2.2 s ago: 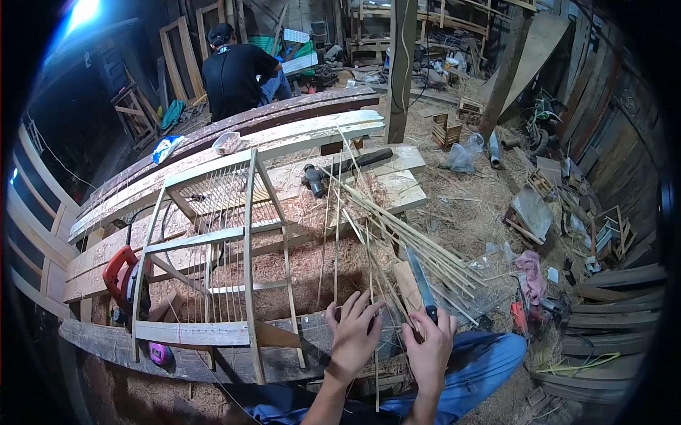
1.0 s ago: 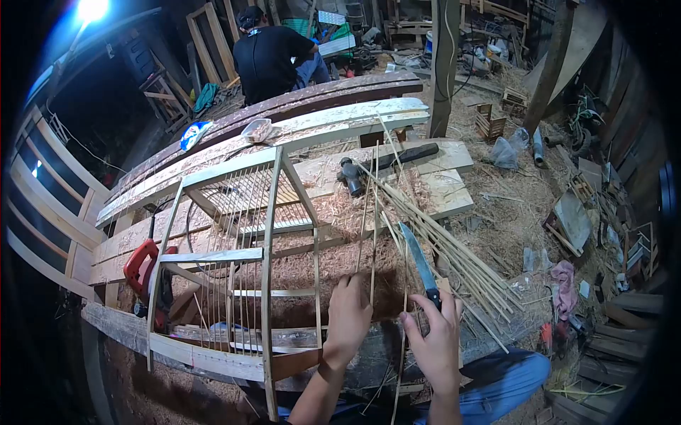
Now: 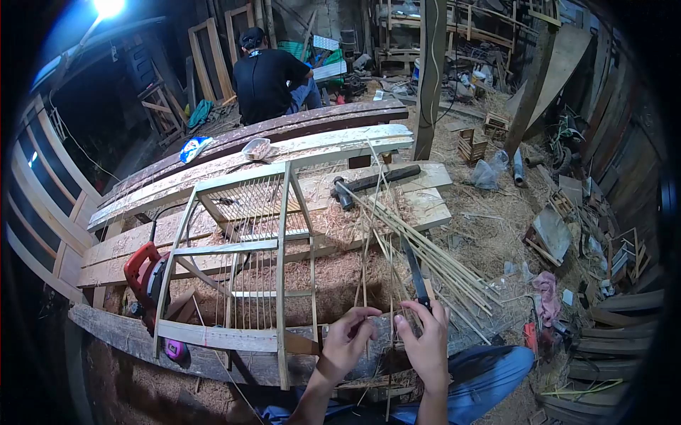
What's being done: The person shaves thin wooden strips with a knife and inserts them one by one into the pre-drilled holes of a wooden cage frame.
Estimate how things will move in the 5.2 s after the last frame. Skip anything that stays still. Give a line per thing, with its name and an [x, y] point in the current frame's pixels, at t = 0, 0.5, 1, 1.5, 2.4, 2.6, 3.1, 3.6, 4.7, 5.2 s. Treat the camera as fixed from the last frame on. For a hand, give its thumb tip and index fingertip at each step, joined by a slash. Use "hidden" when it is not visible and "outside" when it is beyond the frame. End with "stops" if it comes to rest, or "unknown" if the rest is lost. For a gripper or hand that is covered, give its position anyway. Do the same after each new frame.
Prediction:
knife with black handle: [416, 274] [415, 275] [418, 277] [421, 281] [448, 336] [458, 315] hidden hidden [394, 333] [392, 345]
thin wooden strip: [365, 266] [360, 291] [362, 302] [365, 318] [454, 266] [428, 340] [453, 266] [460, 280] [435, 273] [447, 280]
left hand: [369, 318]/[377, 309] [365, 329]/[371, 323] [366, 344]/[372, 338] [368, 376]/[375, 371] [418, 358]/[421, 341] [413, 377]/[419, 363] [413, 362]/[416, 349] [418, 364]/[422, 348] [411, 343]/[415, 326] [405, 355]/[409, 334]
right hand: [400, 317]/[408, 305] [397, 324]/[405, 310] [401, 324]/[409, 310] [405, 336]/[414, 320] [439, 338]/[443, 327] [440, 334]/[440, 328] [423, 338]/[416, 334] [428, 342]/[422, 339] [416, 352]/[430, 347] [418, 354]/[428, 352]

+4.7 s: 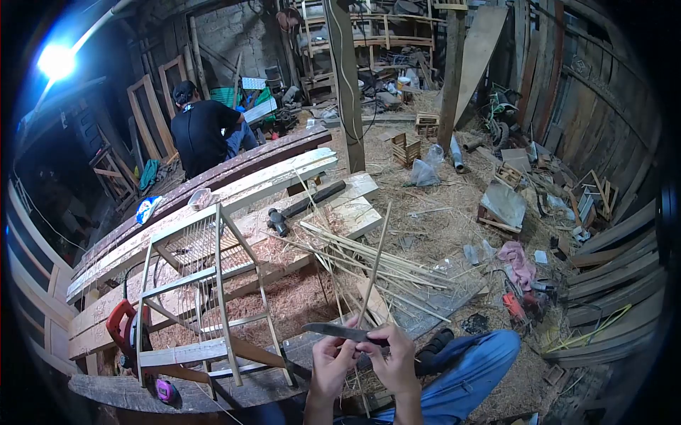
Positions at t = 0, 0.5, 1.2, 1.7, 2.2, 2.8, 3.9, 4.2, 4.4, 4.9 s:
knife with black handle: [349, 334] [351, 345] [433, 290] [397, 311] [395, 305] [400, 312] stops
thin wooden strip: [375, 271] [378, 278] [360, 282] [386, 298] [370, 358] [180, 296] [175, 298] [176, 297] stops
left hand: [353, 334]/[355, 319] [349, 345]/[349, 326] [339, 346]/[348, 339] [356, 338]/[359, 337] [345, 382]/[341, 374] [201, 387]/[192, 380] [201, 354]/[189, 341] [201, 355]/[187, 342] [202, 354]/[188, 342] [203, 354]/[194, 338]
right hand: [359, 341]/[371, 334] [363, 343]/[367, 337] [432, 308]/[438, 310] [408, 320]/[414, 308] [397, 336]/[393, 331] [242, 381]/[246, 367] [202, 358]/[203, 331] [204, 360]/[205, 333] [209, 357]/[208, 330] [206, 355]/[201, 324]

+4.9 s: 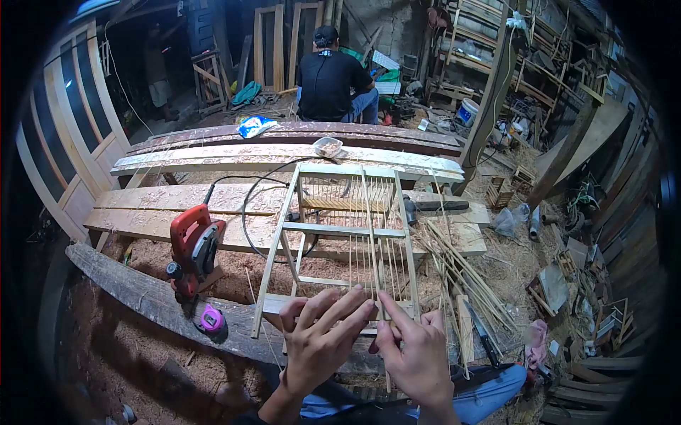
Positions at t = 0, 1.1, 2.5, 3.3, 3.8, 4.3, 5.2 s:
knife with black handle: [482, 333] hidden [486, 332] [501, 331] [463, 342] [465, 352] [492, 347]
thin wooden strip: [373, 253] [548, 263] [494, 298] [500, 279] [521, 295] [531, 300] [519, 286]
left hand: [360, 319]/[366, 302] [512, 376]/[532, 357] [470, 343]/[478, 336] [469, 333]/[474, 334] [471, 345]/[471, 342] [477, 353]/[478, 351] [470, 344]/[468, 345]
right hand: [381, 324]/[384, 291] [519, 363]/[528, 348] [490, 346]/[501, 338] [500, 349]/[507, 339] [473, 353]/[483, 349] [480, 355]/[486, 348] [502, 353]/[506, 350]

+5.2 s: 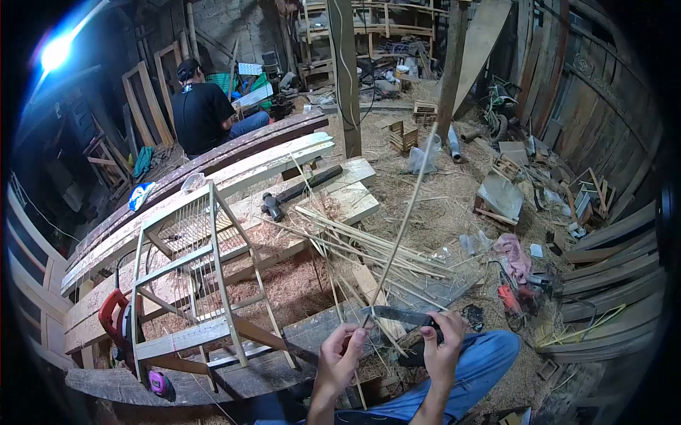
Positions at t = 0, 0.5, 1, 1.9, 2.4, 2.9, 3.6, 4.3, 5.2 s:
knife with black handle: [406, 317] [394, 322] [363, 332] [404, 321] [431, 310] [409, 318] [362, 335] [379, 332] [452, 310]
thin wooden strip: [401, 234] [391, 235] [432, 256] [434, 268] [431, 269] [397, 258] [423, 282] [425, 285] [363, 266]
left hand: [360, 329]/[366, 329] [357, 328]/[363, 325] [372, 340]/[374, 343] [380, 340]/[381, 326] [370, 341]/[375, 330] [368, 334]/[371, 320] [368, 345]/[374, 345] [373, 343]/[379, 342] [332, 334]/[336, 319]
right hand: [419, 323]/[430, 313] [405, 328]/[416, 318] [379, 338]/[393, 326] [416, 324]/[429, 316] [444, 316]/[453, 311] [418, 323]/[431, 314] [378, 340]/[395, 328] [392, 337]/[407, 325] [464, 320]/[475, 314]

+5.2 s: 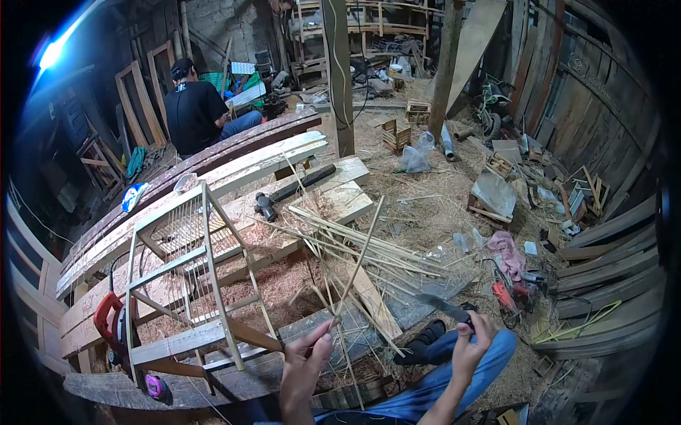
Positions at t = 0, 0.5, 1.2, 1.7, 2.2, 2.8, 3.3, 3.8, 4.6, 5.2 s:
knife with black handle: [448, 309] [382, 328] [356, 335] [361, 335] [431, 311] [407, 318] [384, 327] [373, 330] [393, 321] [460, 309]
thin wooden strip: [358, 266] [383, 274] [397, 287] [404, 290] [384, 291] [373, 282] [392, 295] [407, 303] [356, 313] [427, 317]
left hand: [328, 335]/[332, 320] [345, 334]/[352, 329] [355, 343]/[363, 348] [362, 341]/[362, 349] [351, 339]/[359, 331] [348, 334]/[352, 321] [357, 341]/[360, 336] [363, 344]/[365, 339] [352, 325]/[355, 317] [369, 354]/[370, 353]
right hand: [460, 318]/[471, 313] [394, 335]/[406, 322] [371, 341]/[383, 324] [376, 339]/[387, 324] [437, 319]/[447, 312] [418, 327]/[431, 315] [399, 332]/[408, 319] [389, 335]/[398, 323] [386, 325]/[391, 314] [426, 314]/[425, 318]

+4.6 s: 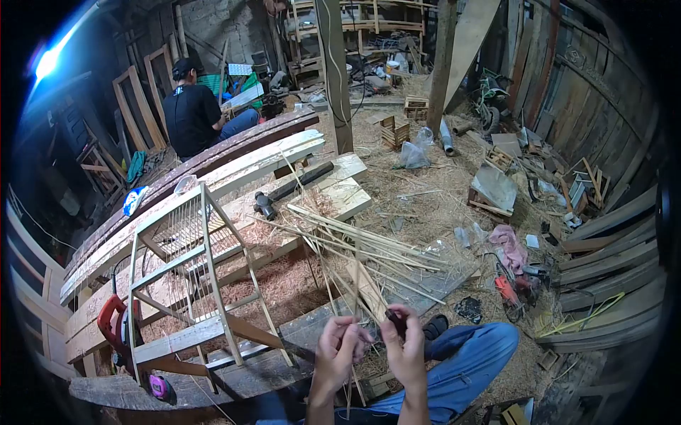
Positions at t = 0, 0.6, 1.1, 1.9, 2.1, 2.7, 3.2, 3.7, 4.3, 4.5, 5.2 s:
knife with black handle: [392, 316] [459, 303] [461, 297] [390, 305] [387, 318] [345, 328] [345, 335] [349, 345] [360, 350] [372, 341] [377, 338]
thin wooden strip: [354, 308] [426, 310] [439, 305] [433, 271] [406, 248] [408, 239] [403, 235] [419, 242] [426, 244] [410, 245] hidden
left hand: [351, 320]/[354, 312] [368, 349]/[370, 348] [365, 347]/[367, 348] [367, 341]/[368, 333] [356, 328]/[359, 322] [350, 328]/[355, 322] [351, 332]/[359, 330] [355, 340]/[359, 342] [366, 350]/[375, 344] [362, 341]/[372, 338] [365, 338]/[373, 336]
right hand: [385, 319]/[389, 308] [424, 308]/[424, 311] [426, 307]/[421, 311] [376, 319]/[376, 321] [375, 320]/[384, 311] [356, 335]/[368, 322] [353, 339]/[369, 327] [356, 346]/[371, 333] [370, 352]/[384, 334] [379, 344]/[394, 327] [378, 340]/[390, 327]

